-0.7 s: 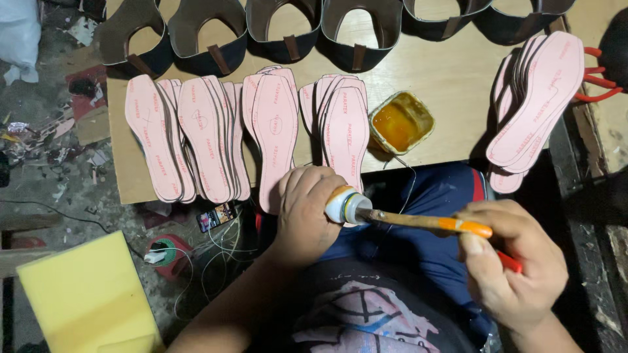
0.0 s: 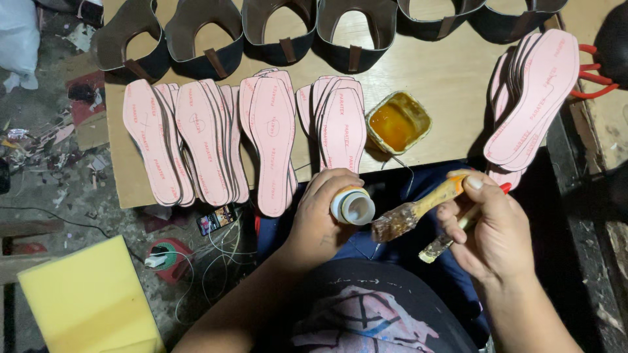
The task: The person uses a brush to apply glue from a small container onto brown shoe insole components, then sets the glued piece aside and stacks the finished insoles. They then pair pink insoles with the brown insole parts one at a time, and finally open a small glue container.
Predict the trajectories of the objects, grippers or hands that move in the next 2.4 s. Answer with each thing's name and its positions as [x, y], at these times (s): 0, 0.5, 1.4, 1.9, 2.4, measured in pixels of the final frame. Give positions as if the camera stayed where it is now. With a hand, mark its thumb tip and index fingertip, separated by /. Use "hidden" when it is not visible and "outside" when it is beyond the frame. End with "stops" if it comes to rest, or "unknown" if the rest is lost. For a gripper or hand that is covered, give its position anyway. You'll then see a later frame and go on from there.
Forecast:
small white bottle with orange label: [351, 204] [374, 231] [372, 223] [383, 239] outside
wooden brush with orange handle tip: [419, 208] [373, 168] [353, 184] [367, 196] [341, 172]
small red-handled brush: [461, 225] [429, 228] [400, 242] [395, 250] outside
left hand: [361, 215]/[357, 183] [387, 245]/[394, 194] [386, 231]/[385, 191] [393, 243]/[398, 196] [356, 219]/[366, 197]
right hand: [475, 180]/[456, 179] [426, 194]/[421, 191] [392, 272]/[407, 220] [374, 268]/[396, 219] [595, 351]/outside

